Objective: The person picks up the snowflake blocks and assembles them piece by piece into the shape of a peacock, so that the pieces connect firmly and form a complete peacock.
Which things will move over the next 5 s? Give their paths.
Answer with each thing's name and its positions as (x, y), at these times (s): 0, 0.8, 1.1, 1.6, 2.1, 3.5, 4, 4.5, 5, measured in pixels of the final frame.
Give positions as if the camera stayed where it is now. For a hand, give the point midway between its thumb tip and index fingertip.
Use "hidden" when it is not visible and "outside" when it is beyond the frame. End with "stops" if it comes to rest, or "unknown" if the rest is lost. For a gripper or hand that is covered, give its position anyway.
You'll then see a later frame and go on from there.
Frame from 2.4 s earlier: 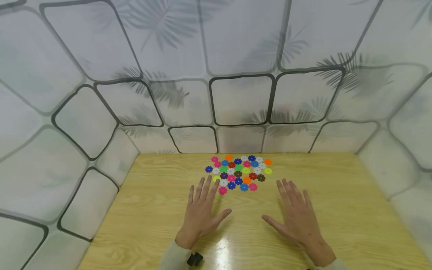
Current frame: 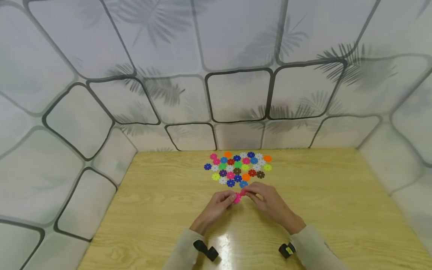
pink snowflake block: (243, 193) (235, 189) stops
orange snowflake block: (246, 177) (246, 177) (246, 177) (246, 177) (246, 177) (246, 177) (246, 177) (250, 188) (245, 191)
right hand: (244, 193) (244, 184) (244, 189) (246, 191) (244, 190) (241, 191) (242, 188) (246, 190) (245, 193)

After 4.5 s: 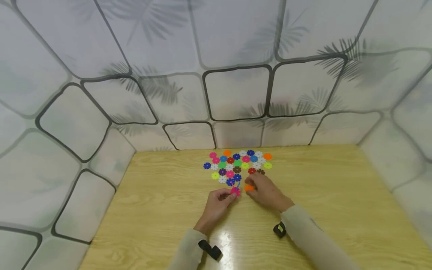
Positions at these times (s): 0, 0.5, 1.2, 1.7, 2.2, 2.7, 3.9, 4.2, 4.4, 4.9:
light blue snowflake block: (239, 185) (240, 186) (240, 187) (240, 185) hidden hidden hidden (238, 186) (239, 188) (243, 200)
orange snowflake block: (250, 187) (245, 191) (243, 192) (243, 188) (240, 187) (240, 187) (240, 187) (242, 190) (242, 193) (240, 204)
brown snowflake block: (261, 172) (261, 172) (261, 172) (261, 172) (259, 182) (247, 192) (242, 193) (242, 196) (241, 198) (234, 205)
red snowflake block: (252, 171) (252, 171) (252, 171) (252, 171) (252, 171) (252, 171) (252, 171) (252, 171) (253, 180) (245, 183)
right hand: (246, 189) (245, 192) (243, 195) (243, 185) (258, 185) (248, 194) (246, 191) (251, 174) (253, 182) (246, 182)

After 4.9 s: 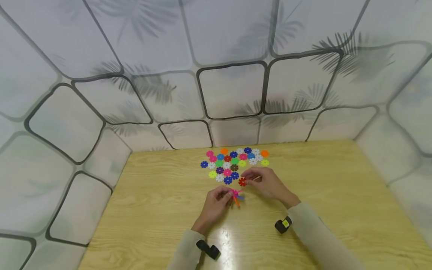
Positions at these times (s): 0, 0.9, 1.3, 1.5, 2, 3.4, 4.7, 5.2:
pink snowflake block: (235, 194) (232, 199) (229, 190) (229, 189) (229, 187) (228, 184) (231, 187) (231, 187)
light blue snowflake block: (241, 198) (237, 203) (235, 189) (234, 184) hidden hidden (231, 180) (231, 180)
orange snowflake block: (237, 202) (232, 206) (235, 195) (236, 190) (235, 187) hidden (236, 183) (236, 184)
brown snowflake block: (232, 204) (226, 205) (231, 198) (234, 194) (235, 192) (235, 184) (238, 188) (238, 189)
red snowflake block: (242, 181) (233, 194) (225, 184) (223, 186) stops
yellow snowflake block: (265, 163) (265, 163) (264, 167) (264, 169) (263, 174) (242, 184) (244, 189) (244, 191)
dark blue snowflake block: (235, 175) (235, 175) (235, 175) (235, 175) (235, 175) (235, 175) (247, 182) (243, 178)
right hand: (243, 180) (234, 191) (247, 170) (257, 165) (262, 174) (243, 172) (248, 183) (244, 178)

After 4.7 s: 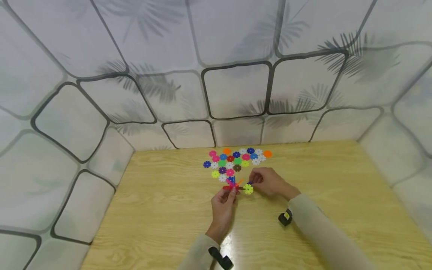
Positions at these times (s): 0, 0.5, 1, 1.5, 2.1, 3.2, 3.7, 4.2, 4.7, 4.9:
pink snowflake block: (234, 187) (234, 187) (234, 188) (233, 189) (237, 188) (236, 189) (237, 190) (241, 189) stops
pink snowflake block: (229, 183) (229, 183) (229, 184) (229, 184) hidden (235, 184) (235, 185) (240, 184) stops
light blue snowflake block: (234, 180) (234, 180) (233, 181) (233, 182) (238, 182) (240, 186) (241, 186) (245, 184) (247, 188) (248, 188)
orange snowflake block: (239, 183) (239, 184) (239, 186) (237, 187) (243, 186) (244, 190) (243, 192) (248, 191) (249, 195) (249, 196)
brown snowflake block: (241, 188) (241, 190) (241, 192) (240, 192) (245, 192) (244, 196) (244, 198) (247, 196) (246, 200) (246, 200)
red snowflake block: (227, 188) (227, 188) (227, 189) (226, 190) (230, 189) (231, 187) (231, 188) (234, 188) stops
yellow snowflake block: (248, 189) (248, 191) (248, 193) (247, 194) (252, 193) (250, 199) (249, 201) (253, 200) (251, 205) (251, 206)
dark blue snowflake block: (250, 182) (246, 178) (243, 180) (242, 181) (248, 181) (251, 189) (251, 191) (255, 189) (255, 195) (256, 196)
white snowflake block: (256, 161) (256, 161) (256, 161) (256, 161) (256, 164) (246, 178) (244, 182) (248, 180) (251, 183) (252, 184)
orange snowflake block: (267, 154) (267, 154) (267, 154) (267, 154) (267, 154) (267, 154) (267, 154) (267, 155) (268, 169) (264, 176)
right hand: (250, 183) (248, 178) (246, 181) (244, 182) (255, 168) (247, 178) (244, 180) (265, 155) (269, 171) (264, 175)

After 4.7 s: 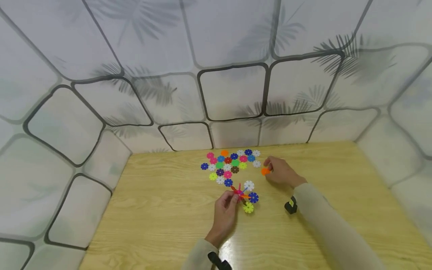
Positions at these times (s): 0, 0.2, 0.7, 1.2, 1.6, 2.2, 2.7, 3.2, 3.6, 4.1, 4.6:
light blue snowflake block: (245, 190) (246, 190) (246, 194) (246, 195) (245, 197) hidden hidden (242, 194) (241, 195) (244, 198) (246, 199)
yellow snowflake block: (248, 207) (249, 208) (246, 211) (246, 211) (243, 213) (248, 208) (247, 209) (237, 210) (235, 211) (237, 211) (239, 211)
dark blue snowflake block: (253, 197) (253, 198) (253, 203) (253, 204) (251, 206) (254, 200) (250, 202) (246, 204) (244, 206) (246, 208) (248, 209)
white snowflake block: (249, 185) (249, 186) (251, 191) (252, 193) (251, 195) hidden hidden (247, 193) (247, 195) (250, 197) (252, 199)
orange snowflake block: (266, 171) (262, 178) (245, 182) (245, 184) (244, 188) (242, 182) (243, 185) (242, 183) (242, 184) (246, 187) (249, 189)
dark blue snowflake block: (228, 182) (228, 182) (228, 182) (228, 182) (228, 182) (228, 182) (228, 182) (228, 182) (232, 185) (240, 187) (240, 180)
right hand: (266, 173) (262, 177) (244, 178) (243, 181) (241, 183) (235, 183) (234, 189) (231, 175) (237, 183) (243, 184) (239, 177)

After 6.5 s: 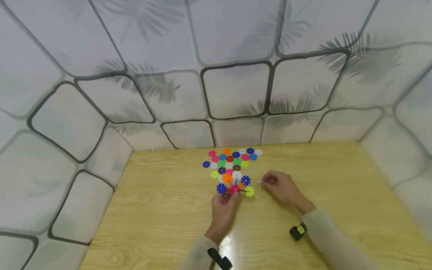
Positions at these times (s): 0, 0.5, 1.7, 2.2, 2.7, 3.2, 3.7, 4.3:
white snowflake block: (259, 182) (257, 192) (253, 189) (252, 190) (252, 189) (252, 190) hidden hidden
light blue snowflake block: (253, 157) (253, 157) (253, 157) (255, 171) (257, 180) (251, 183) (249, 180) (249, 180)
right hand: (262, 183) (260, 193) (254, 165) (255, 174) (257, 179) (251, 182) stops

